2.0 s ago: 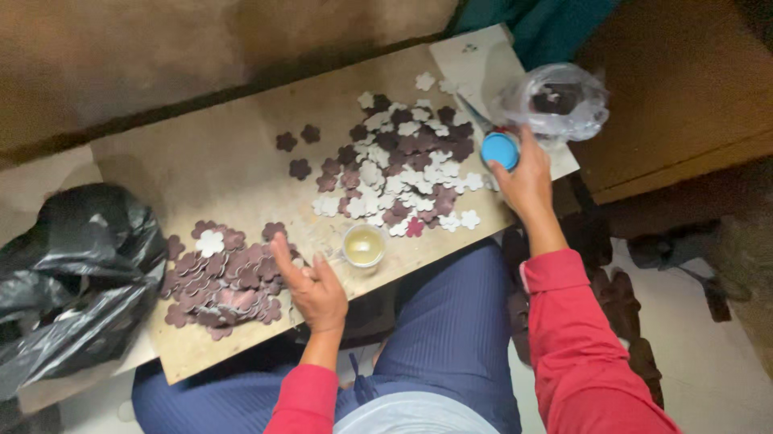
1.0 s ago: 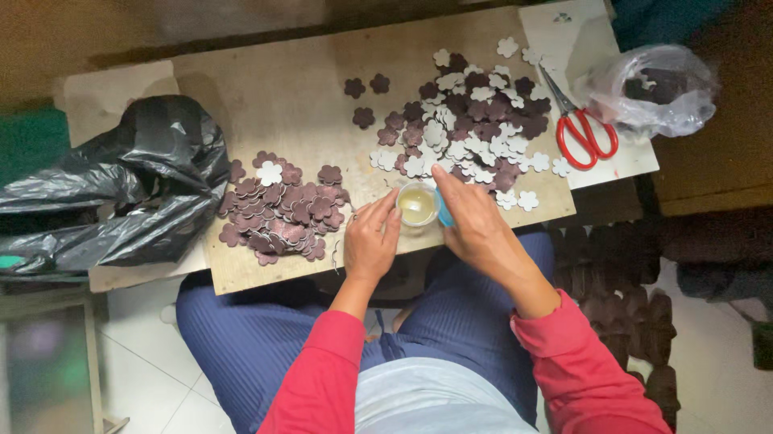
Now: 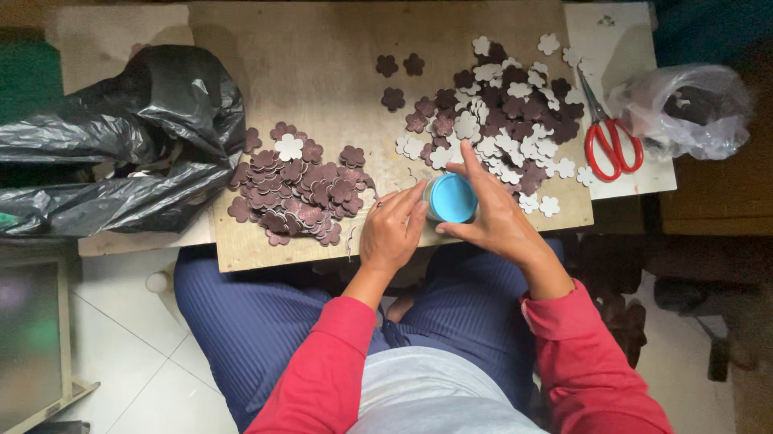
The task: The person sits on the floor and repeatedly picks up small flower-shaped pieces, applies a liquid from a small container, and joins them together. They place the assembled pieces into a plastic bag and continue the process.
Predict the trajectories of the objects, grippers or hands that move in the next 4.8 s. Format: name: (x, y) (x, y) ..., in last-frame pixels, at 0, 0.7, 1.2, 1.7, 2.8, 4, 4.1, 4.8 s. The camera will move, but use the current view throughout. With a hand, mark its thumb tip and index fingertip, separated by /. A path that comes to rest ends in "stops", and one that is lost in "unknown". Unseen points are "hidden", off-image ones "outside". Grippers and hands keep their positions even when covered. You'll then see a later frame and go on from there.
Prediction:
brown flower-shaped piece: hidden hidden hidden hidden (376, 234) (380, 275) (376, 274) (375, 268)
left hand: (425, 204)/(423, 182) (422, 190)/(407, 160) (323, 166)/(347, 160) (218, 253)/(170, 239) (367, 260)/(350, 233) (375, 261)/(377, 257) (371, 258)/(373, 254) (378, 275)/(359, 246)
right hand: (442, 233)/(469, 141) (440, 219)/(478, 136) (386, 187)/(406, 131) (427, 156)/(444, 108) (392, 230)/(393, 162) (391, 287)/(406, 209) (387, 288)/(403, 210) (387, 264)/(399, 205)

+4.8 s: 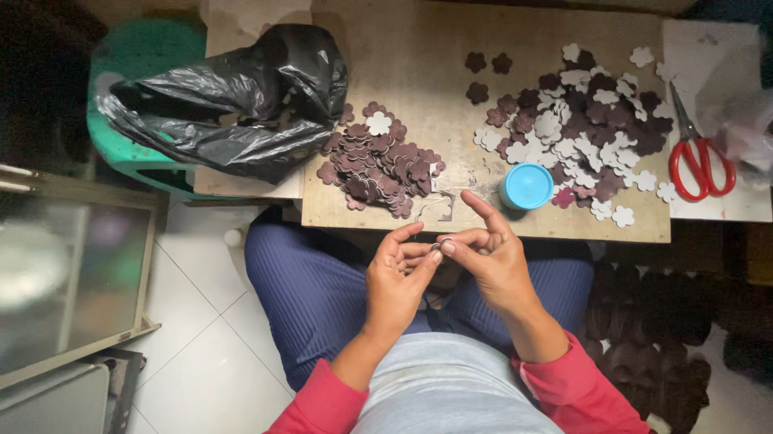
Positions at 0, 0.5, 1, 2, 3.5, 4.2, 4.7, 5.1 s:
brown flower-shaped piece: (437, 247) (442, 244) (433, 234) (263, 111) stops
brown flower-shaped piece: hidden hidden hidden (430, 182) (429, 238) (426, 250) (411, 243) (408, 233)
left hand: (438, 256)/(423, 227) (438, 261)/(410, 219) (427, 239)/(409, 205) (411, 214)/(393, 186) (426, 249)/(418, 231) (420, 246)/(408, 221) (404, 234)/(394, 223) (404, 236)/(386, 217)
right hand: (449, 246)/(467, 195) (444, 251)/(458, 195) (443, 242)/(468, 178) (435, 189)/(459, 134) (441, 237)/(449, 190) (423, 266)/(428, 208) (423, 267)/(434, 197) (425, 255)/(444, 192)

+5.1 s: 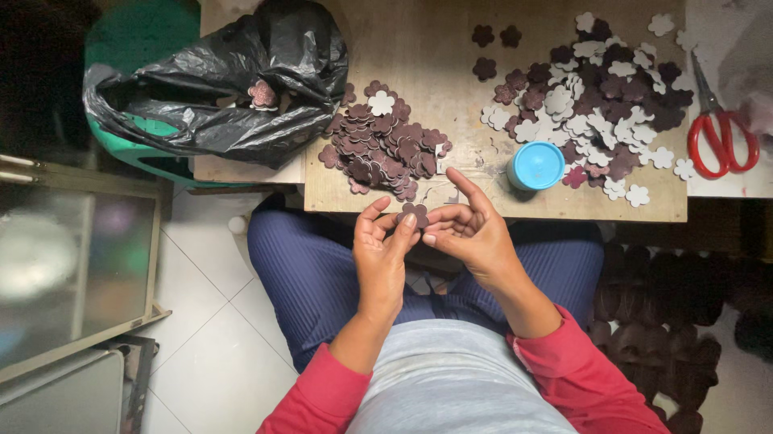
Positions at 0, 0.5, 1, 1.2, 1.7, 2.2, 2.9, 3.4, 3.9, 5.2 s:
brown flower-shaped piece: (414, 217) (426, 222) (247, 81) hidden hidden hidden hidden hidden hidden hidden
brown flower-shaped piece: hidden hidden hidden hidden hidden hidden hidden hidden (429, 150) (437, 230)
black plastic bag: (230, 87) (230, 87) (230, 87) (247, 85) (264, 89) (274, 95) (269, 85) (271, 87) (239, 95) (239, 95)
left hand: (409, 220)/(391, 201) (424, 225)/(409, 203) (258, 86)/(239, 73) (285, 125)/(281, 131) (241, 64)/(244, 49) (284, 123)/(284, 102) outside outside (359, 177)/(355, 168) (426, 235)/(425, 229)
right hand: (432, 239)/(451, 174) (437, 234)/(455, 176) (436, 211)/(449, 165) (432, 194)/(449, 146) (411, 164)/(429, 112) (424, 169)/(441, 120) (443, 171)/(461, 126) (443, 182)/(464, 133) (426, 163)/(442, 112) (450, 235)/(468, 167)

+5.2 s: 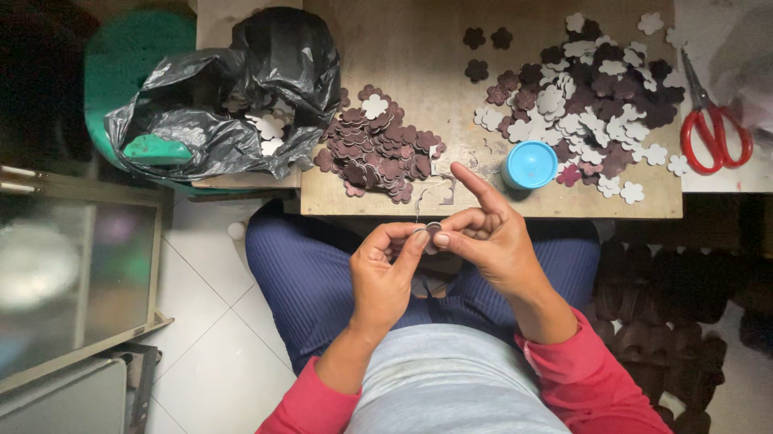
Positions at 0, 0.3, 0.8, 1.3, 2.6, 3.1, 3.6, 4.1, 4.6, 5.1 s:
brown flower-shaped piece: (432, 230) (418, 231) (429, 230) (430, 240) (424, 229) (425, 244) (421, 236) (421, 230) (369, 204) hidden
left hand: (422, 236)/(421, 230) (411, 228)/(411, 225) (417, 230)/(416, 227) (424, 233)/(418, 214) (424, 238)/(418, 218) (416, 244)/(423, 229) (419, 243)/(419, 230) (415, 229)/(415, 226) (361, 206)/(358, 196) (282, 115)/(269, 107)
right hand: (446, 235)/(462, 168) (461, 211)/(480, 158) (427, 244)/(441, 178) (431, 257)/(436, 183) (443, 237)/(462, 169) (448, 238)/(441, 183) (438, 241)/(448, 179) (428, 238)/(429, 200) (413, 204)/(404, 187) (392, 122)/(398, 101)

